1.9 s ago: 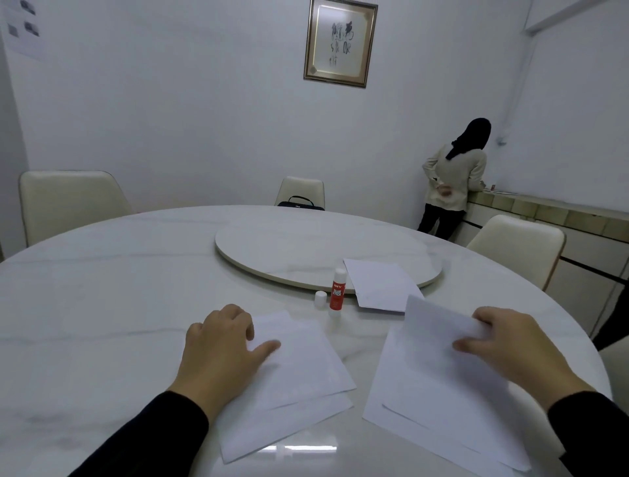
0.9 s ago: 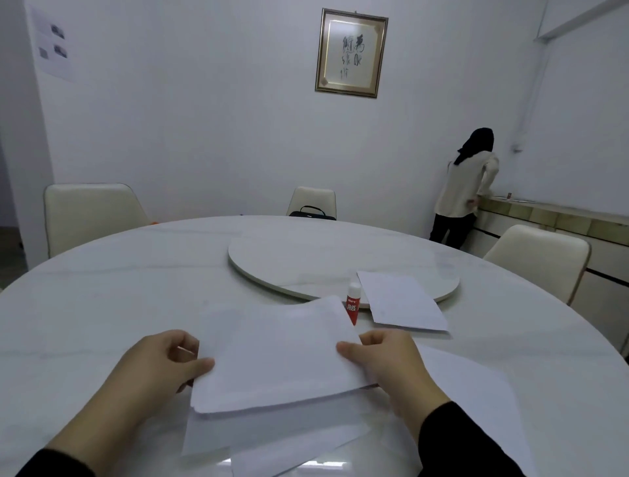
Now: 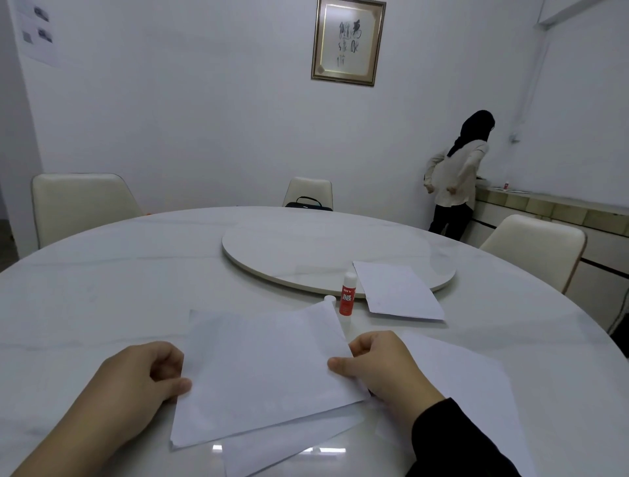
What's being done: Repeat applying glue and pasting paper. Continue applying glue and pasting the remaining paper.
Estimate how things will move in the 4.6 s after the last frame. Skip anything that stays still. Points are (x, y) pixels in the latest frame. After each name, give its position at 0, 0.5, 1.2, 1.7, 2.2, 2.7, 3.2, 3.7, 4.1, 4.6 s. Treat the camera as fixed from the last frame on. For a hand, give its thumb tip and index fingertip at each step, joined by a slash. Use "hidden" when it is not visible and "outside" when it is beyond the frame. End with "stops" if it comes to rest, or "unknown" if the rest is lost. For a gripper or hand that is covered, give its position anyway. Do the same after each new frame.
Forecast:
red glue stick: (348, 295) (348, 295) (348, 295) (348, 295) (348, 295) (348, 295) (348, 295) (348, 295) (348, 295) (333, 280)
white paper sheet: (267, 372) (268, 373) (277, 373) (274, 379) (275, 378) (274, 375) (338, 323) (412, 280) (388, 284) (388, 297)
white paper sheet: (280, 443) (280, 443) (280, 443) (280, 443) (280, 443) (280, 443) (280, 443) (277, 384) (265, 385) (268, 388)
left hand: (187, 389)/(182, 386) (190, 392)/(188, 387) (275, 408)/(272, 324) (251, 428)/(262, 335) (213, 456)/(244, 338) (212, 453)/(240, 329) (219, 358)/(231, 319) (229, 378)/(232, 335) (220, 366)/(240, 333) (291, 353)/(287, 316)
right hand: (327, 363)/(346, 358) (323, 368)/(344, 362) (283, 405)/(277, 327) (303, 402)/(303, 326) (354, 402)/(327, 333) (310, 366)/(312, 330) (389, 275)/(390, 267) (434, 303)/(437, 284) (363, 305)/(399, 286) (327, 287)/(331, 288)

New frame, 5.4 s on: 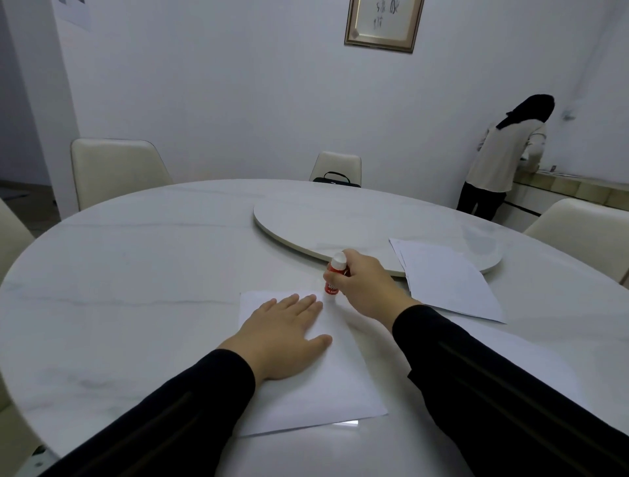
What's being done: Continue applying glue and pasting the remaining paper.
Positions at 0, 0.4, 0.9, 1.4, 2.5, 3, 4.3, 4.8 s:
red glue stick: (335, 275) (344, 298) (420, 340) (445, 291) (366, 308) (420, 301) (325, 292) (388, 346)
white paper sheet: (307, 364) (307, 364) (298, 362) (297, 325) (277, 332) (281, 340) (285, 360) (279, 370)
left hand: (327, 332)/(323, 295) (325, 329)/(324, 294) (333, 344)/(332, 303) (320, 321)/(333, 316) (338, 322)/(339, 293) (334, 336)/(350, 296) (305, 333)/(306, 297) (308, 342)/(315, 305)
right hand: (327, 268)/(331, 271) (334, 290)/(341, 296) (402, 336)/(406, 333) (443, 272)/(443, 281) (357, 303)/(358, 307) (419, 282)/(416, 287) (318, 293)/(316, 290) (382, 343)/(376, 337)

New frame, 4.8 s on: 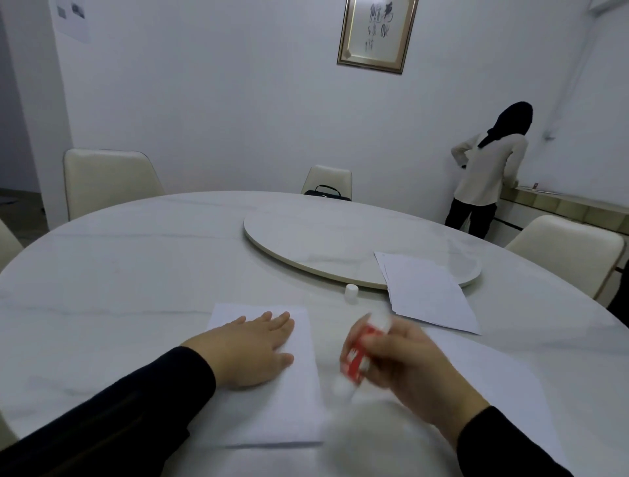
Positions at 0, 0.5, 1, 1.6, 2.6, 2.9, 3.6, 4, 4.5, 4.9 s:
red glue stick: (361, 354) (394, 296) (347, 306) (400, 360) (379, 289) stops
white paper sheet: (260, 379) (287, 370) (292, 371) (292, 371) (292, 371) (292, 371) (292, 371) (292, 371) hidden hidden
white paper sheet: (491, 384) (491, 384) (491, 384) (491, 384) (491, 384) (505, 450) (393, 313) (304, 342) (307, 362) (303, 366)
left hand: (290, 352)/(299, 316) (311, 360)/(339, 334) (332, 354)/(333, 319) (329, 354)/(334, 322) (340, 346)/(342, 325) (350, 359)/(351, 339) (333, 338)/(330, 321) (220, 351)/(197, 373) (216, 374)/(206, 371) (209, 382)/(202, 378)
right hand: (356, 351)/(351, 346) (395, 283)/(392, 287) (343, 307)/(338, 301) (395, 361)/(388, 354) (452, 345)/(471, 324) (491, 422)/(494, 367) (415, 326)/(398, 299) (354, 345)/(360, 348) (357, 362)/(370, 365) (352, 368)/(371, 369)

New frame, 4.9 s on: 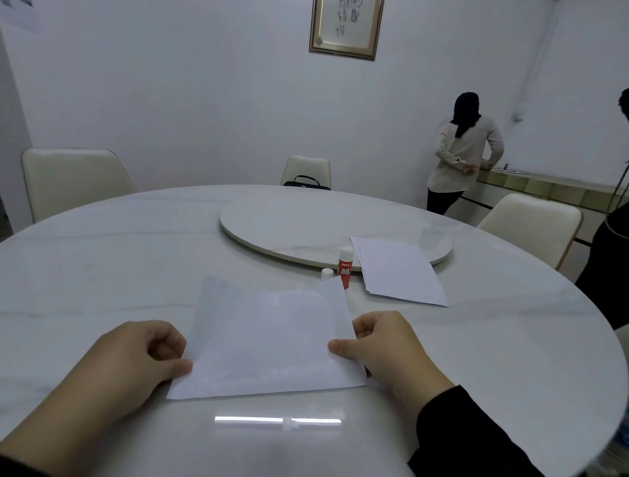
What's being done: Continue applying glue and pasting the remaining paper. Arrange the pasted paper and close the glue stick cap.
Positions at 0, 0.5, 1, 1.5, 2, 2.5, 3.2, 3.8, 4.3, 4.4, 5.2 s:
white paper sheet: (399, 270) (399, 270) (399, 270) (399, 270) (395, 271) (401, 273) (401, 277) (319, 312) (344, 312) (350, 313) (366, 292)
white paper sheet: (270, 341) (268, 348) (275, 346) (283, 344) (332, 353) (324, 390) (324, 390) (324, 390) (324, 390) (324, 390) hidden
pasted white paper sheets: hidden hidden hidden hidden hidden hidden (412, 370) (281, 368) (281, 338) (282, 341) (332, 360)
left hand: (188, 369)/(179, 365) (191, 348)/(174, 323) (278, 357)/(278, 301) (252, 375)/(264, 309) (328, 352)/(328, 305) (307, 318)/(308, 294) (256, 251)/(306, 261) (261, 288)/(263, 281) (252, 303)/(255, 292) (252, 304)/(254, 289) (263, 337)/(261, 319)
right hand: (326, 345)/(345, 344) (326, 337)/(355, 303) (282, 372)/(283, 306) (370, 374)/(357, 319) (406, 285)/(437, 290) (421, 276)/(436, 284) (431, 212)/(414, 206) (367, 313)/(370, 293) (394, 308)/(387, 296) (403, 306)/(398, 293) (410, 303)/(403, 295)

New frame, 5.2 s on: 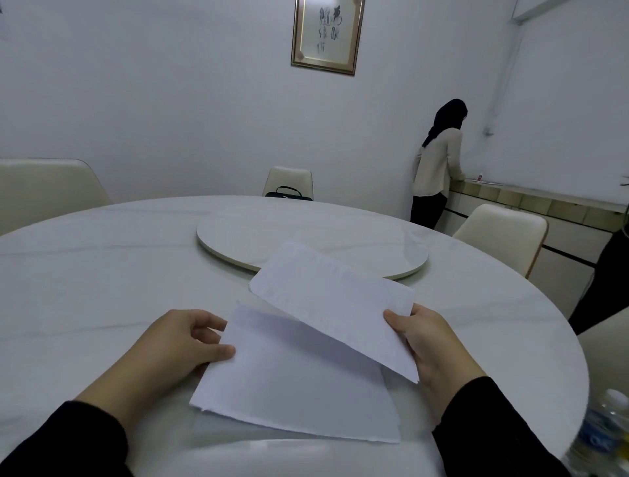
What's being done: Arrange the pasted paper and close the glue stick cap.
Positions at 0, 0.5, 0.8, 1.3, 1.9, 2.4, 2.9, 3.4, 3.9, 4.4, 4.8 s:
red glue stick: (320, 277) (320, 277) (320, 277) (320, 277) (320, 277) (320, 277) (320, 277) (320, 277) (315, 259) (307, 265) (297, 263)
white paper sheet: (339, 305) (337, 305) (331, 307) (318, 327) (305, 368) (303, 369) (300, 381) stops
pasted white paper sheets: (297, 379) (296, 382) (298, 384) (301, 398) (314, 428) (314, 428) hidden hidden hidden hidden hidden
left hand: (234, 355)/(232, 336) (233, 364)/(228, 343) (234, 363)/(229, 342) (233, 366)/(227, 352) (225, 341)/(222, 348) (230, 357)/(221, 348) (230, 362)/(223, 345) (232, 345)/(233, 337) (307, 259)/(314, 263) (308, 258)/(320, 265) (300, 255)/(315, 262)
right hand: (383, 315)/(376, 307) (380, 316)/(373, 306) (378, 317)/(370, 307) (370, 323)/(363, 315) (357, 338)/(349, 324) (355, 344)/(346, 330) (345, 357)/(344, 336) (326, 293)/(352, 280) (306, 271)/(299, 275) (292, 292)/(300, 284) (308, 281)/(293, 286)

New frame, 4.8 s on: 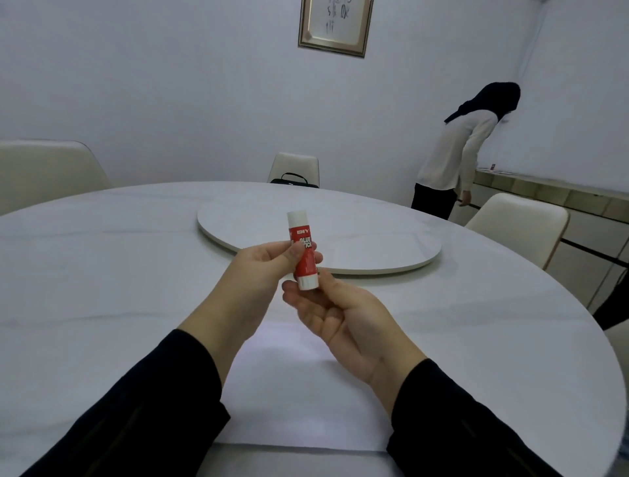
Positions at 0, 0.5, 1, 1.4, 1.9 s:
red glue stick: (303, 251) (298, 247) (286, 263) (307, 287) (302, 286)
white glue cap: hidden hidden (324, 281) (316, 249) (309, 252)
left hand: (306, 243)/(323, 251) (301, 237)/(317, 249) (286, 256)/(304, 258) (307, 272)/(325, 278) (302, 274)/(320, 278)
right hand: (315, 272)/(298, 277) (293, 290)/(313, 268) (319, 278)/(316, 268) (305, 247)/(312, 242) (313, 248)/(313, 237)

